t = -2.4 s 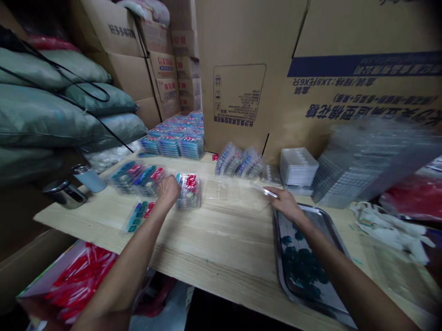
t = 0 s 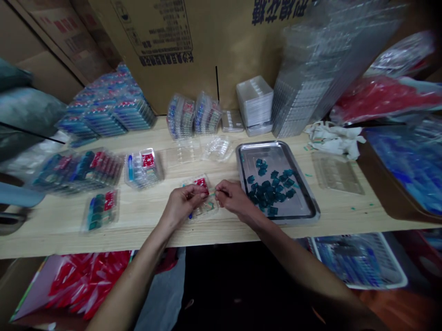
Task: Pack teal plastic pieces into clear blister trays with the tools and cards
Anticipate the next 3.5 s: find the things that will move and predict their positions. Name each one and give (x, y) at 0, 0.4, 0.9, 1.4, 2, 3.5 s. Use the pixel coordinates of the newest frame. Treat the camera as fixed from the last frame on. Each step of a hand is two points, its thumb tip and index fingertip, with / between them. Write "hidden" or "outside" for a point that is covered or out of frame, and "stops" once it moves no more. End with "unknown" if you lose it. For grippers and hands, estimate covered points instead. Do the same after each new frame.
small clear greenish packet: (211, 196) (214, 196) (213, 192) (209, 191) (226, 186) hidden
left hand: (208, 196)/(209, 194) (208, 205)/(206, 210) (209, 194)/(204, 188) (211, 195)/(207, 193) (206, 199)/(207, 201) (254, 155)/(255, 148)
right hand: (215, 194)/(216, 195) (214, 194)/(218, 195) (220, 194)/(218, 194) (211, 196)/(212, 196) (229, 187)/(231, 188) (285, 160)/(275, 155)

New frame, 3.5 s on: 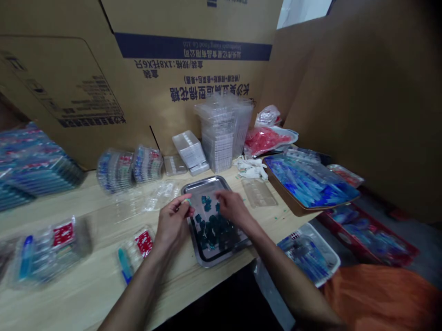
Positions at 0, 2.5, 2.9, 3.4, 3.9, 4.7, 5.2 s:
blister tray with blue tool and red card: (137, 252) (137, 252) (137, 252) (137, 252) (137, 252) (144, 244) (108, 270)
clear blister insert: (163, 195) (163, 195) (163, 195) (163, 195) (163, 195) (160, 199) (169, 174)
small clear greenish packet: hidden (206, 183) (156, 249) (161, 264) (154, 266) (104, 293) (104, 293)
left hand: (191, 201)/(192, 195) (200, 190)/(202, 184) (150, 252)/(153, 246) (150, 269)/(160, 268) (132, 281)/(149, 274) (116, 241)/(129, 231) (144, 201)/(147, 202)

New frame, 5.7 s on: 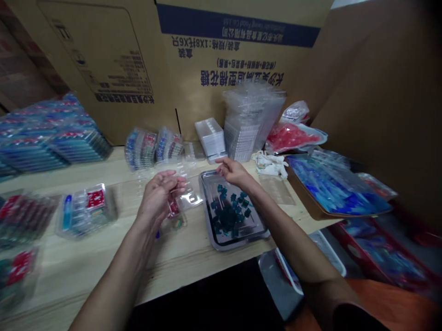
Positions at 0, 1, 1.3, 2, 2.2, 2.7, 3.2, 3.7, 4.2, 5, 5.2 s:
clear blister insert: (181, 188) (191, 233) (189, 233) (186, 231) (183, 229) (184, 229) (184, 229) (184, 229) (184, 229) (187, 227) (182, 230)
teal plastic piece: hidden hidden hidden hidden hidden (209, 196) (201, 200) (198, 200) (195, 202) (187, 206) (187, 206)
left hand: (185, 183)/(179, 177) (187, 238)/(193, 229) (186, 240)/(192, 229) (191, 226)/(200, 212) (187, 221)/(195, 207) (213, 193)/(211, 195) (200, 198)/(198, 197) (199, 203)/(199, 195) (194, 202)/(194, 197) (189, 213)/(194, 209) (205, 206)/(206, 201)
right hand: (219, 174)/(213, 168) (199, 215)/(194, 213) (196, 213)/(193, 212) (221, 201)/(220, 199) (225, 198)/(223, 194) (215, 201)/(208, 193) (207, 203)/(201, 198) (201, 205)/(199, 201) (201, 200)/(198, 198) (225, 205)/(221, 201) (211, 210)/(207, 204)

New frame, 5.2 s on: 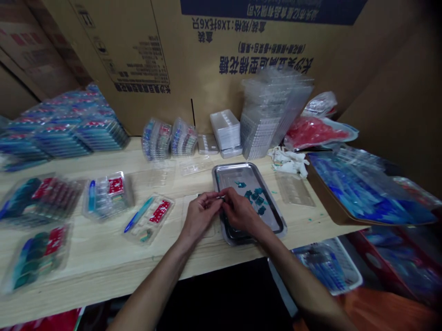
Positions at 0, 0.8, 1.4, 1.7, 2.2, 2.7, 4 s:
clear blister insert: (200, 219) (200, 219) (200, 219) (200, 219) (200, 219) (194, 218) (194, 207)
teal plastic piece: (222, 197) (202, 202) (201, 205) (197, 199) (198, 198) (199, 205) (195, 196)
left hand: (219, 199)/(219, 194) (203, 204)/(200, 200) (202, 212)/(204, 201) (193, 201)/(194, 195) (194, 196)/(193, 193) (195, 208)/(196, 205) (206, 207)/(203, 201)
right hand: (225, 204)/(220, 197) (212, 205)/(207, 196) (208, 210)/(207, 210) (207, 200)/(207, 201) (203, 199)/(199, 199) (226, 188)/(221, 186) (210, 207)/(212, 208)

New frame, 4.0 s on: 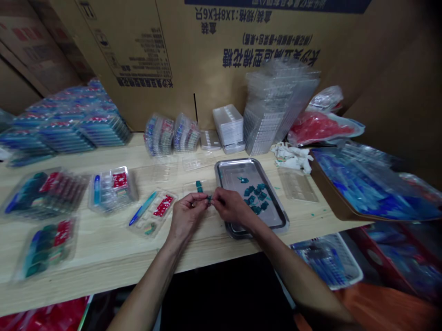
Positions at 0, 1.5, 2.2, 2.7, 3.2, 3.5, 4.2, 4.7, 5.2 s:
teal plastic piece: (209, 198) hidden hidden hidden hidden hidden (202, 198) stops
teal plastic piece: hidden hidden (227, 189) (213, 190) (209, 193) (211, 195) (204, 204) (205, 203) (202, 206)
left hand: (211, 200)/(207, 195) (217, 199)/(224, 195) (228, 193)/(226, 189) (213, 191)/(211, 185) (210, 193)/(208, 186) (212, 196)/(212, 188) (199, 203)/(197, 196) (207, 212)/(213, 212) (205, 222)/(212, 213)
right hand: (214, 201)/(216, 202) (248, 195)/(242, 192) (232, 195)/(226, 186) (216, 196)/(212, 194) (214, 192)/(213, 194) (214, 197)/(212, 194) (218, 200)/(212, 200) (215, 212)/(212, 208) (230, 195)/(222, 186)

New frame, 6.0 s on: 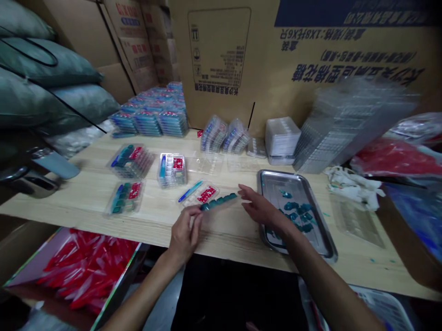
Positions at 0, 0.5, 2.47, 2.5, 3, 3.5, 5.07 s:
blister tray with blue tool and red card: (199, 196) (197, 200) (129, 156) stops
clear blister insert: (220, 202) (195, 192) (124, 154) (124, 154) (124, 154) (124, 154) hidden
stack of blister trays with tools and cards: (172, 170) (172, 170) (188, 187) (188, 186) (185, 185) stops
blister tray with blue tool and red card: (172, 166) (172, 166) (187, 178) (187, 178) (209, 174) (231, 199) (227, 190)
teal plastic piece: (233, 196) (204, 182) hidden hidden hidden hidden hidden
teal plastic piece: (227, 199) (199, 186) hidden hidden hidden hidden hidden
teal plastic piece: (220, 201) (194, 191) hidden hidden hidden hidden hidden
teal plastic piece: (213, 204) (189, 197) hidden hidden hidden hidden hidden
teal plastic piece: (204, 208) (184, 203) hidden hidden hidden hidden hidden
left hand: (201, 217)/(202, 213) (181, 200)/(176, 196) (177, 180)/(175, 179) (178, 180)/(177, 179) (198, 183)/(194, 170) (215, 199)/(218, 190) (161, 177)/(156, 169)
right hand: (245, 206)/(237, 186) (211, 187)/(207, 180) (194, 192)/(190, 181) (194, 192)/(190, 181) (225, 185)/(220, 171) (244, 205)/(237, 195) (249, 197)/(244, 188)

